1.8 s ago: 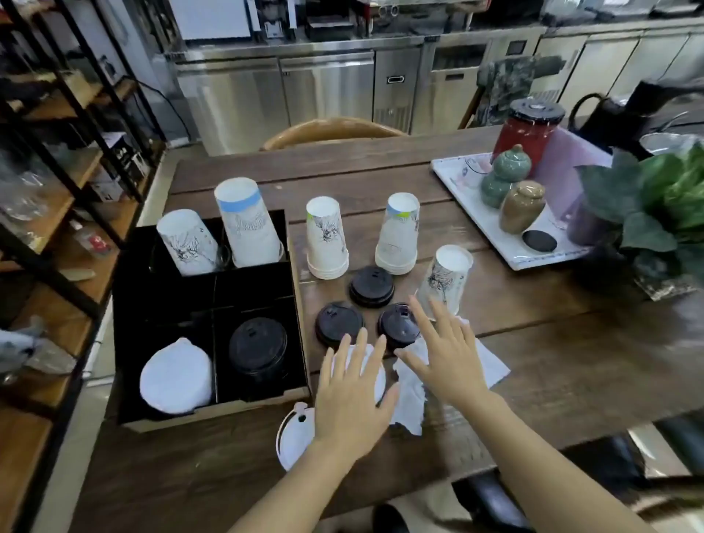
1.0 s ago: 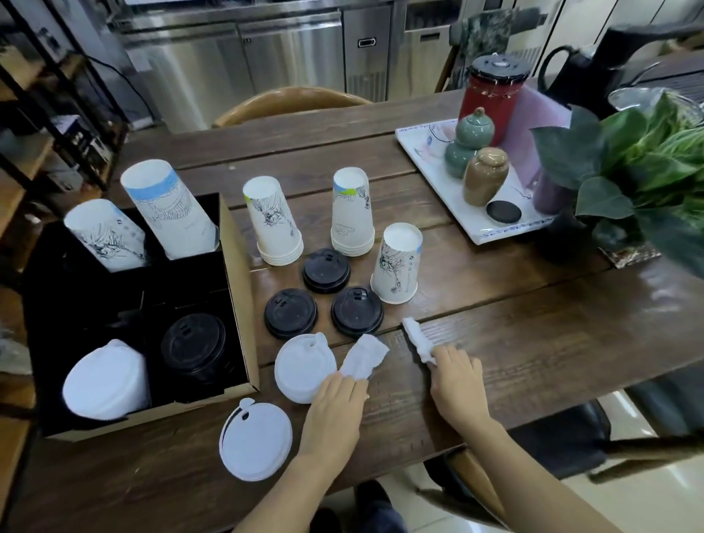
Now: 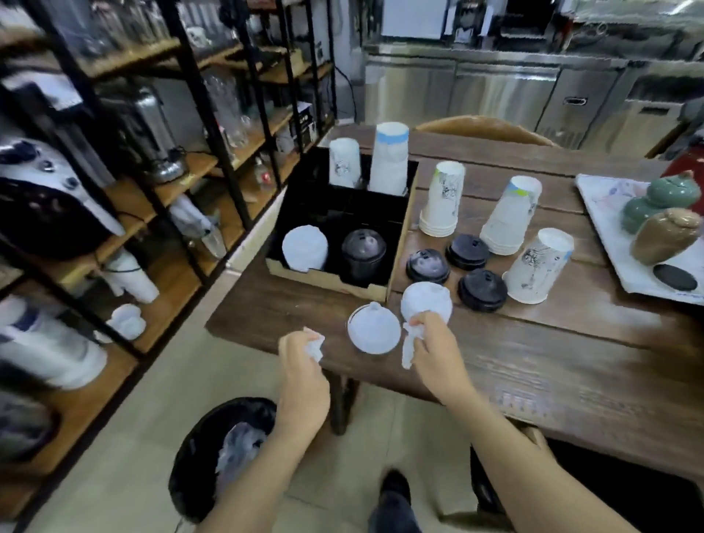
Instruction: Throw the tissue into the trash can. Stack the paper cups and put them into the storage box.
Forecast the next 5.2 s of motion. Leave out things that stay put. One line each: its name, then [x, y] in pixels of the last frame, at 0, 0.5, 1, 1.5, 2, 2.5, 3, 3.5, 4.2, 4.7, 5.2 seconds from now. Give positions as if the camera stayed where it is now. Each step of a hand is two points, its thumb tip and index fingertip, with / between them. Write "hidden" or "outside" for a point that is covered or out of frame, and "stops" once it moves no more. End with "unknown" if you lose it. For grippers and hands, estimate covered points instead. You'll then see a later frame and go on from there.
white tissue: [315, 345] [69, 493] [136, 462] [197, 468] [197, 468] [197, 468] hidden hidden hidden hidden hidden
white tissue: [410, 344] [214, 420] [206, 411] [231, 459] [240, 454] [240, 454] hidden hidden hidden hidden hidden
white printed paper cup: [539, 266] [539, 266] [539, 266] [539, 266] [539, 266] [539, 266] [539, 266] [539, 266] [539, 257] [587, 175] [545, 146]
left hand: [307, 352]/[324, 343] [81, 493]/[92, 466] [134, 479]/[137, 471] [216, 487]/[198, 479] [106, 439]/[82, 429] [64, 303]/[36, 273] [322, 181]/[298, 151] [505, 178]/[485, 151] [534, 258]/[548, 229] [556, 184]/[582, 150] [532, 156]/[540, 118]
right hand: [419, 337]/[409, 321] [236, 412]/[224, 398] [216, 417]/[216, 417] [228, 474]/[225, 446] [121, 437]/[116, 385] [98, 305]/[105, 233] [345, 179]/[362, 117] [513, 180]/[541, 135] [526, 262]/[553, 235] [558, 187]/[610, 136] [523, 153]/[562, 130]

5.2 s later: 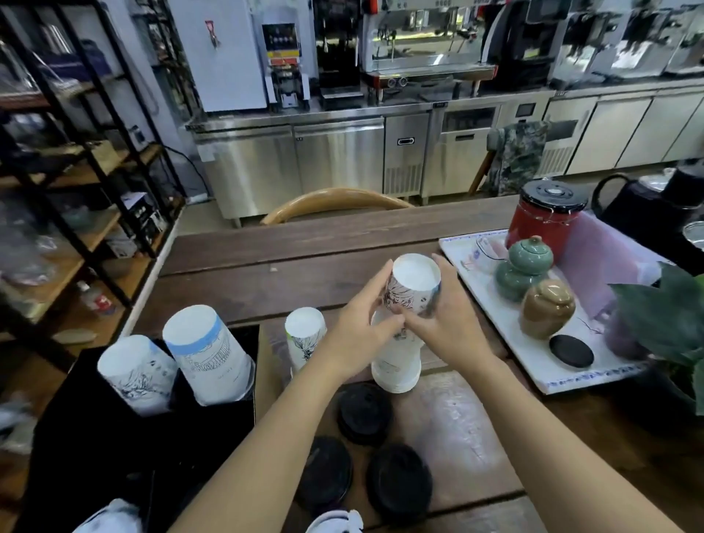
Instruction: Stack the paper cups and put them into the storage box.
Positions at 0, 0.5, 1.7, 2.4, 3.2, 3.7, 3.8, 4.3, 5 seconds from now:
white printed paper cup: [411, 288] [401, 331] [310, 316] [316, 337] [279, 164] [42, 247] [46, 259] [99, 333] [110, 340]
short stack of printed paper cups: [397, 357] [400, 372] [315, 345] [323, 377] [256, 265] [76, 339] [82, 348] hidden hidden
short stack of printed paper cups: [306, 337] [306, 337] [306, 337] [322, 388] [248, 287] [81, 357] [89, 367] hidden hidden
left hand: [403, 316]/[394, 259] [408, 366]/[382, 302] [316, 324]/[293, 297] [291, 343]/[306, 352] [196, 215]/[229, 207] outside/[37, 289] outside/[42, 292] [112, 342]/[82, 325] [122, 348]/[82, 325]
right hand: [390, 307]/[421, 257] [386, 359]/[402, 321] [299, 348]/[312, 311] [313, 388]/[326, 337] [253, 267]/[271, 199] [39, 345]/[84, 265] [40, 357]/[82, 282] [110, 376]/[103, 305] [124, 365]/[106, 319]

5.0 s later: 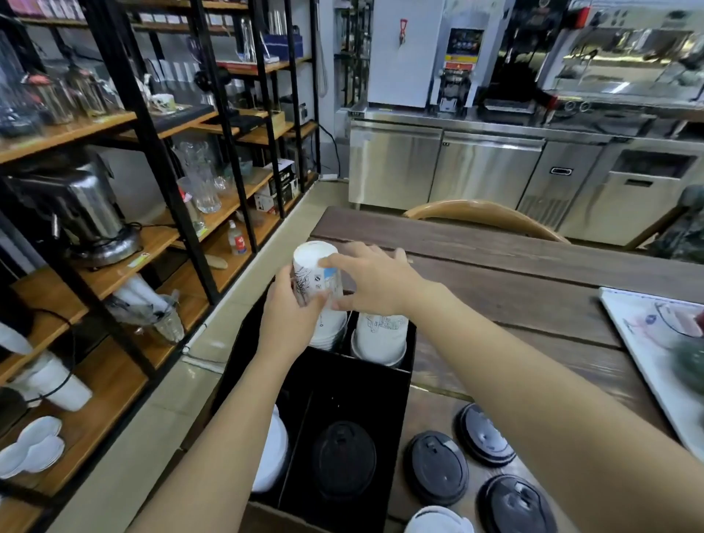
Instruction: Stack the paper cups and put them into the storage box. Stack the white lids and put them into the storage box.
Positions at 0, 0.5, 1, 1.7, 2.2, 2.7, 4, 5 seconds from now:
white cup lid: [439, 522] [439, 522] outside outside outside outside outside [250, 455]
white cup lid: hidden outside outside outside outside outside outside [240, 512]
left hand: [328, 286]/[301, 257] [478, 459]/[459, 400] outside/[409, 501] outside outside outside outside [226, 448]/[228, 434]
right hand: [330, 301]/[321, 259] [446, 369]/[449, 336] outside outside outside outside outside [265, 463]/[277, 446]

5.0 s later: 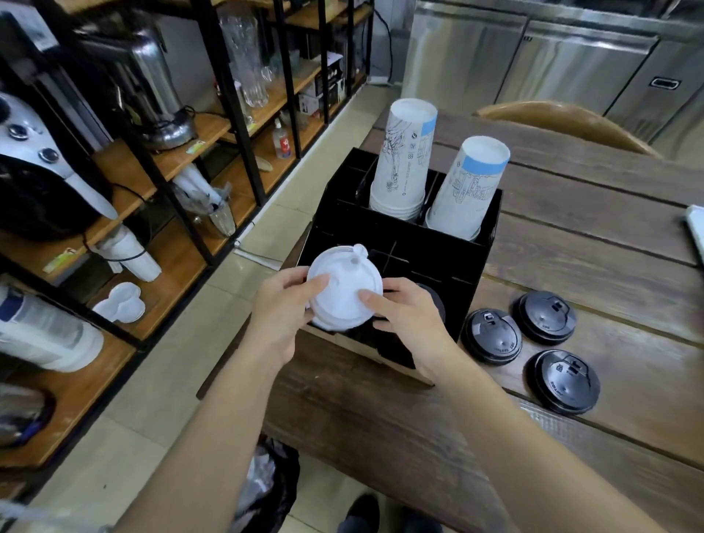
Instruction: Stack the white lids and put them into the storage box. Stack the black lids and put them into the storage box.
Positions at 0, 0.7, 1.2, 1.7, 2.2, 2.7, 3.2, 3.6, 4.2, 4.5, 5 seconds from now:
white cup lid: [343, 286] [332, 275] [333, 279] stops
black cup lid: [492, 335] [492, 335] [492, 335] [492, 335] [496, 329] [507, 327] [596, 354] [593, 381] [592, 377] [594, 376] [609, 339]
black cup lid: [562, 381] [562, 381] [562, 381] [562, 381] [562, 381] [562, 381] [562, 381] [562, 381] [562, 381] [572, 400] [587, 366]
left hand: [326, 275]/[323, 269] [315, 266]/[316, 263] [321, 267]/[314, 259] [467, 259]/[466, 234] [503, 341]/[467, 313] [500, 327]/[481, 307] [581, 341]/[569, 318] [583, 365]/[571, 342] [581, 359]/[565, 346] [583, 357]/[571, 350] [600, 326]/[583, 309]
right hand: [360, 290]/[365, 284] [341, 276]/[358, 292] [344, 279]/[359, 273] [486, 258]/[484, 252] [496, 346]/[511, 311] [518, 322]/[529, 310] [616, 355]/[619, 353] [614, 386]/[616, 385] [604, 374]/[593, 372] [605, 369]/[613, 390] [616, 334]/[622, 344]

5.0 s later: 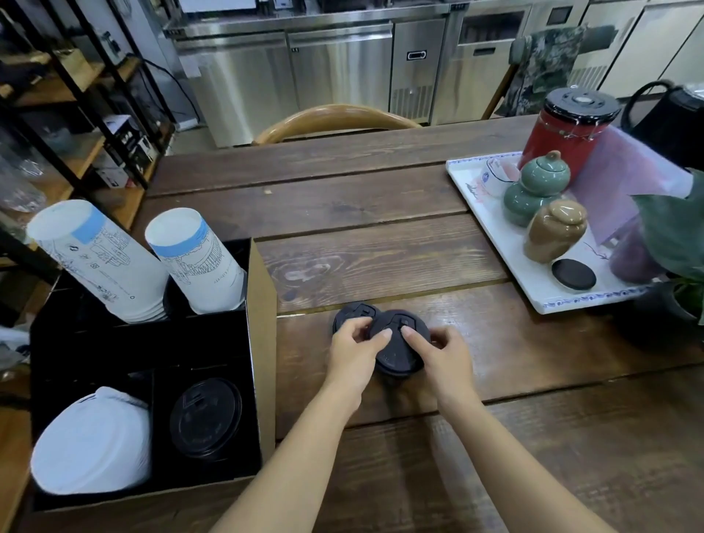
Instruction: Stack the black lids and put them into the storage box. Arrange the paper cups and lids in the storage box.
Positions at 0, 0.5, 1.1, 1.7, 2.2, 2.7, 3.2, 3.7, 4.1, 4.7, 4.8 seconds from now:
black cup lid: [397, 339] [360, 312] [360, 322] [336, 287] [189, 364] [180, 404] [185, 406] [188, 412] stops
black cup lid: [398, 367] [361, 336] hidden hidden hidden hidden hidden hidden hidden hidden hidden
black cup lid: [352, 318] [352, 318] [362, 347] [338, 323] [193, 410] hidden hidden hidden hidden hidden hidden
left hand: [387, 329]/[374, 314] [354, 298]/[346, 292] [360, 305]/[355, 309] [323, 280]/[311, 279] [160, 359]/[172, 361] [152, 408]/[154, 398] [165, 411]/[169, 404] [125, 351]/[124, 321] [174, 294]/[148, 228] [174, 281]/[148, 227] [131, 274]/[129, 239]
right hand: [402, 329]/[414, 332] [362, 300]/[376, 314] [355, 311]/[371, 318] [341, 277]/[350, 270] [190, 347]/[213, 336] [182, 395]/[211, 379] [192, 396]/[225, 352] [212, 322]/[221, 294] [224, 290]/[217, 219] [218, 277]/[217, 215] [200, 249]/[191, 208]

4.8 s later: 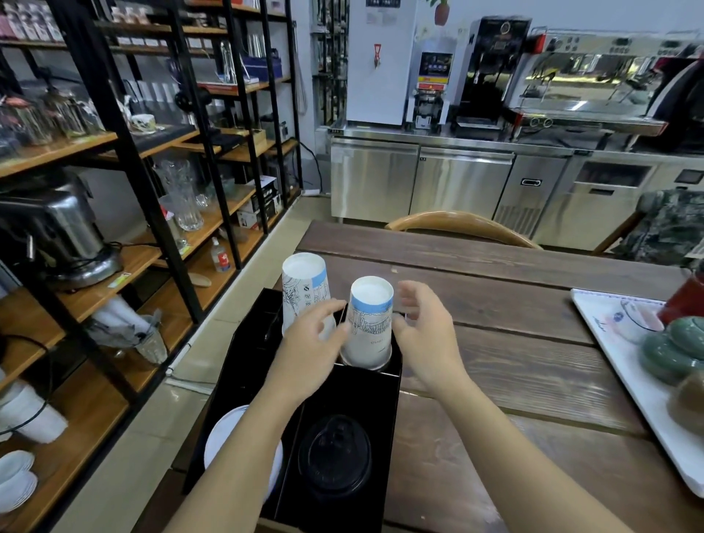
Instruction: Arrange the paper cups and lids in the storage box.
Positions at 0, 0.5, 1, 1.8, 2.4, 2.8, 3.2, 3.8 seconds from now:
white cup lid: [229, 437] [229, 437] [229, 437] [229, 437] [229, 437] [229, 437] [229, 437] [242, 448]
left hand: [347, 321]/[348, 293] [305, 302]/[286, 264] [311, 321]/[289, 274] [321, 417]/[318, 396] [325, 419]/[327, 411] [314, 420]/[319, 410] [303, 418]/[305, 403] [215, 447]/[211, 437]
right hand: [395, 316]/[395, 282] [319, 316]/[313, 268] [316, 323]/[307, 278] [354, 431]/[356, 421] [359, 430]/[359, 422] [354, 432]/[353, 423] [356, 424]/[355, 404] [255, 415]/[274, 413]

